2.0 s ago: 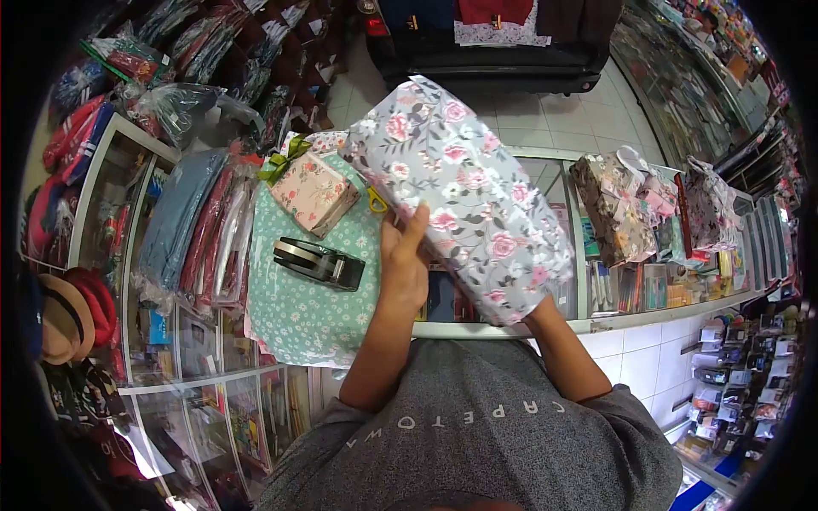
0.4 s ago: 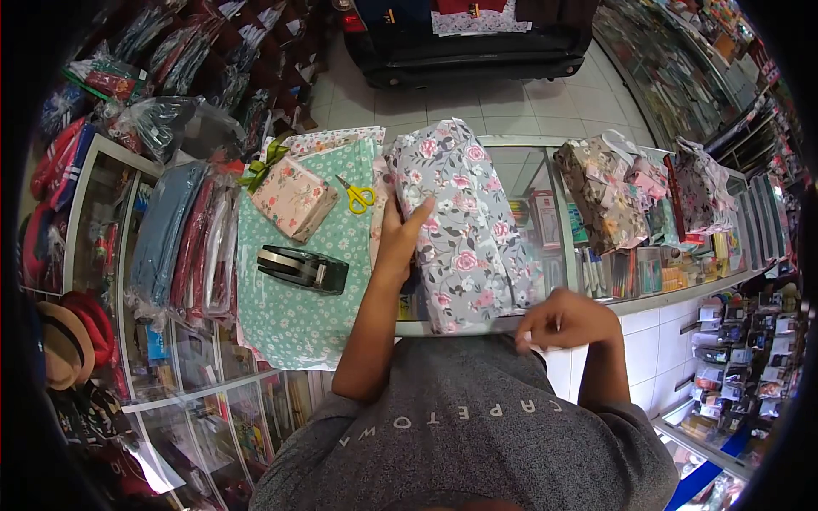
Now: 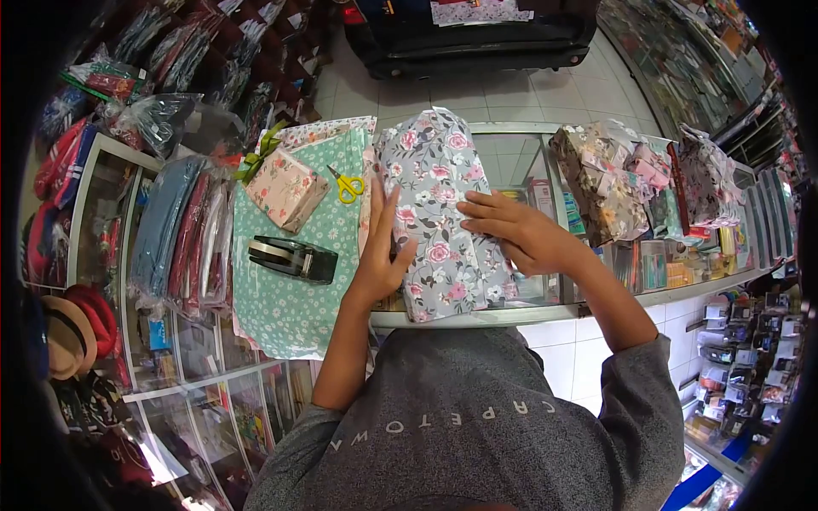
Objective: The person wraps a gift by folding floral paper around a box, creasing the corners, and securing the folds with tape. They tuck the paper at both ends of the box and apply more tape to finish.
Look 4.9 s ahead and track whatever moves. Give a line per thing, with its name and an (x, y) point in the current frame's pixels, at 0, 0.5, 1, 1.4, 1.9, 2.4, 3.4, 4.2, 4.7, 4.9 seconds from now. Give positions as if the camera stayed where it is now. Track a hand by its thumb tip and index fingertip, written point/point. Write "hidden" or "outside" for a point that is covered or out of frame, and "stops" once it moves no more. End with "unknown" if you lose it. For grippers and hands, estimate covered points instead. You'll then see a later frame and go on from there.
left hand: (417, 239)/(396, 188) (418, 274)/(428, 258) (423, 279)/(421, 244) (421, 271)/(419, 237) (413, 262)/(376, 210) (406, 251)/(390, 261) (408, 257)/(400, 246) (407, 254)/(392, 243) (384, 252)/(373, 231) (359, 274)/(353, 261)
right hand: (503, 240)/(466, 224) (506, 249)/(485, 255) (492, 265)/(474, 235) (488, 254)/(470, 229) (483, 241)/(481, 206) (485, 242)/(504, 221) (493, 250)/(511, 249) (514, 250)/(481, 233) (484, 271)/(463, 247) (473, 274)/(454, 248)

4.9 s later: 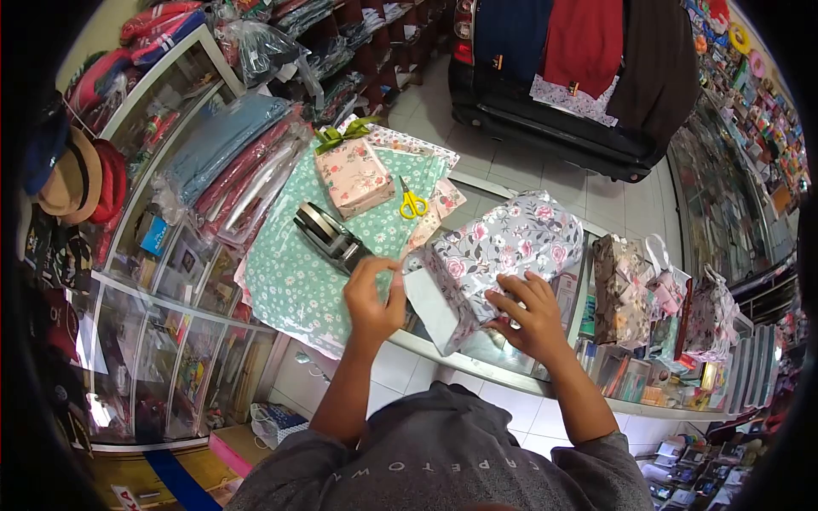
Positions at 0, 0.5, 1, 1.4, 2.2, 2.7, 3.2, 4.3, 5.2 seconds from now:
box wrapped in grey floral paper: (498, 262) (481, 275) (501, 280) (509, 294) (496, 312) (493, 314) (490, 318) (487, 311) (592, 197)
left hand: (398, 282)/(399, 268) (440, 371)/(454, 368) (463, 364)/(462, 344) (464, 341)/(458, 316) (487, 230)/(484, 233) (482, 238)/(470, 242) (474, 231)/(469, 224) (479, 239)/(465, 233) (542, 160)/(537, 79)
right hand: (491, 326)/(489, 296) (480, 261)/(476, 205) (485, 268)/(468, 221) (496, 280)/(499, 244) (526, 282)/(558, 269) (556, 249)/(551, 259) (553, 252)/(556, 265) (536, 279)/(567, 272) (610, 249)/(673, 143)

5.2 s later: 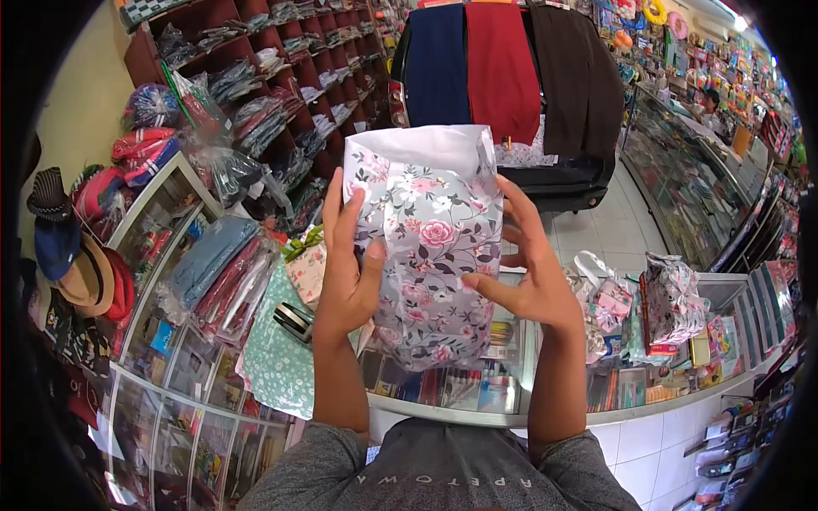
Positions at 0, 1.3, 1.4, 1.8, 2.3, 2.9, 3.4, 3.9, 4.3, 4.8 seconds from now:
box wrapped in grey floral paper: (428, 253) (417, 237) (416, 240) (419, 239) (425, 239) (433, 239) (431, 259) (429, 261) (422, 265) (424, 271)
left hand: (377, 242)/(364, 190) (400, 220)/(385, 187) (400, 222)/(383, 187) (403, 221)/(386, 188) (394, 207)/(396, 197) (382, 200)/(392, 181) (404, 233)/(405, 218) (405, 225)/(406, 221) (393, 232)/(393, 219) (395, 238)/(392, 207)
right hand: (470, 285)/(502, 178) (451, 275)/(442, 205) (452, 277)/(438, 218) (454, 278)/(442, 223) (458, 277)/(445, 225) (467, 278)/(452, 228) (471, 292)/(449, 240) (468, 298)/(447, 229) (462, 300)/(479, 188) (462, 307)/(508, 174)

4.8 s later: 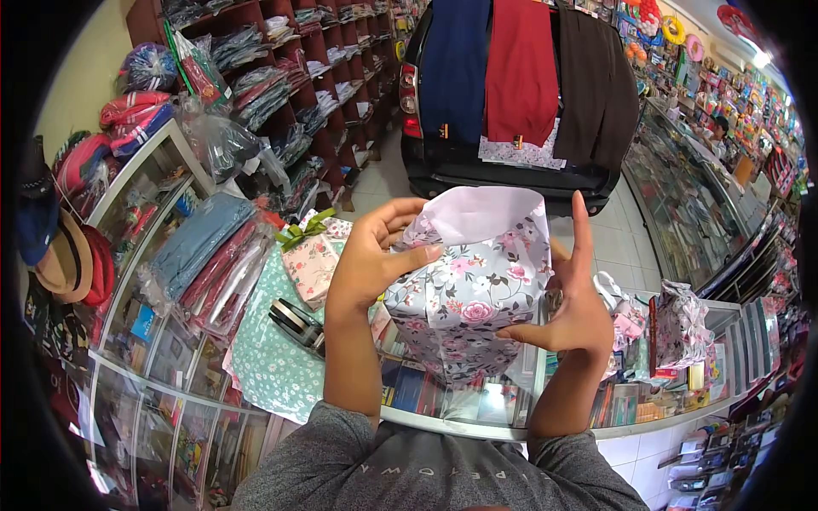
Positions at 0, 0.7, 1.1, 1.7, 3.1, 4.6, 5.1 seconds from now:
box wrapped in grey floral paper: (469, 291) (468, 296) (474, 326) (461, 350) (455, 378) (450, 390) (462, 364)
left hand: (439, 250)/(432, 210) (440, 246)/(429, 260) (482, 270)/(459, 263) (465, 354)/(517, 296) (500, 372)/(494, 366) (493, 392)/(503, 372) (447, 415)/(503, 395)
right hand: (504, 331)/(573, 196) (506, 339)/(555, 197) (490, 360)/(576, 267) (477, 386)/(549, 349) (513, 382)/(513, 381) (507, 389)/(509, 392) (519, 390)/(520, 392)

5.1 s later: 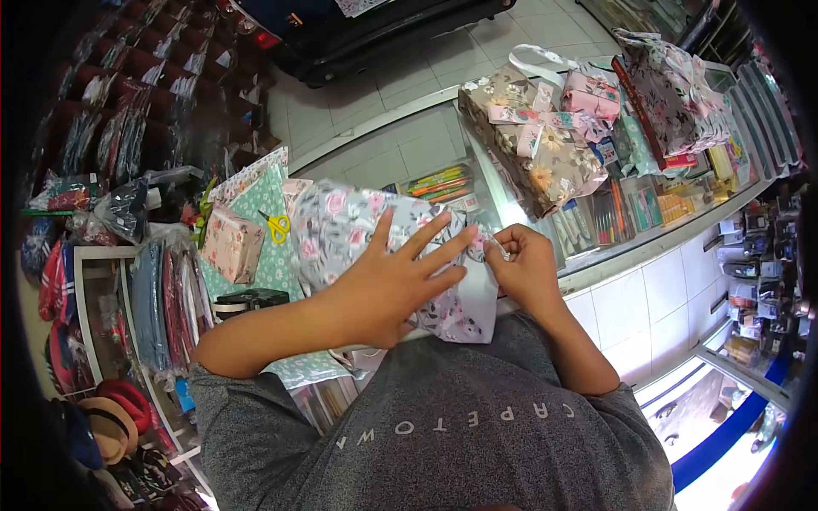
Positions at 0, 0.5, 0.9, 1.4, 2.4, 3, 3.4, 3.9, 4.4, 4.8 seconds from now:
box wrapped in grey floral paper: (390, 255) (368, 211) (370, 218) (368, 221) (348, 227) (352, 234) (352, 233) (351, 228) (348, 227) (345, 234)
left hand: (403, 326)/(457, 271) (423, 293)/(440, 237) (444, 242)/(437, 187) (440, 246)/(432, 185) (448, 291)/(419, 258) (458, 300)/(429, 274) (451, 288)/(420, 262) (447, 287)/(421, 257) (444, 283)/(414, 257) (445, 294)/(419, 263)
right hand: (485, 247)/(490, 248) (457, 264)/(469, 262) (458, 265)/(469, 253) (465, 249)/(459, 215) (418, 241)/(383, 223) stops

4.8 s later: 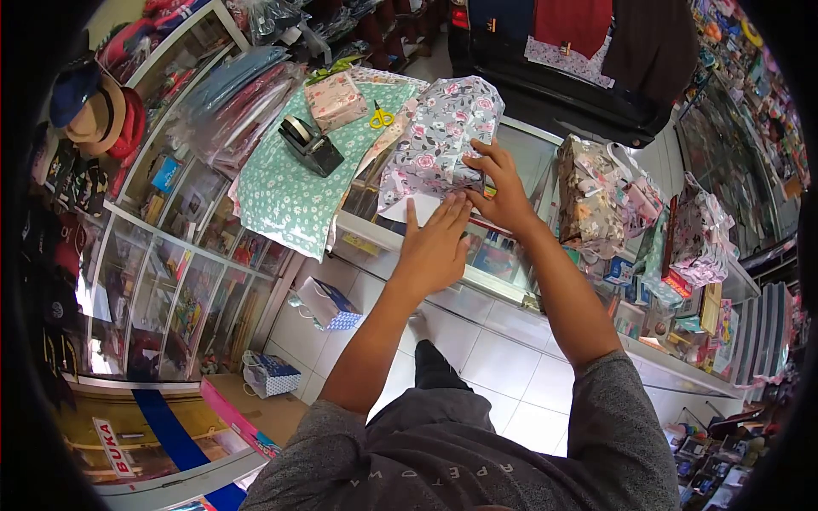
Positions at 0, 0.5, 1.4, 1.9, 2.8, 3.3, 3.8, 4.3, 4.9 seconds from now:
box wrapped in grey floral paper: (438, 146) (442, 148) (442, 143) (449, 139) (463, 137) stops
left hand: (461, 241)/(462, 208) (451, 255)/(453, 218) (398, 184)/(379, 172) (399, 186)/(391, 188) (410, 176)/(401, 181) (403, 182)/(403, 177) (410, 189)/(407, 177) (415, 182)/(416, 173) (417, 172)/(410, 130)

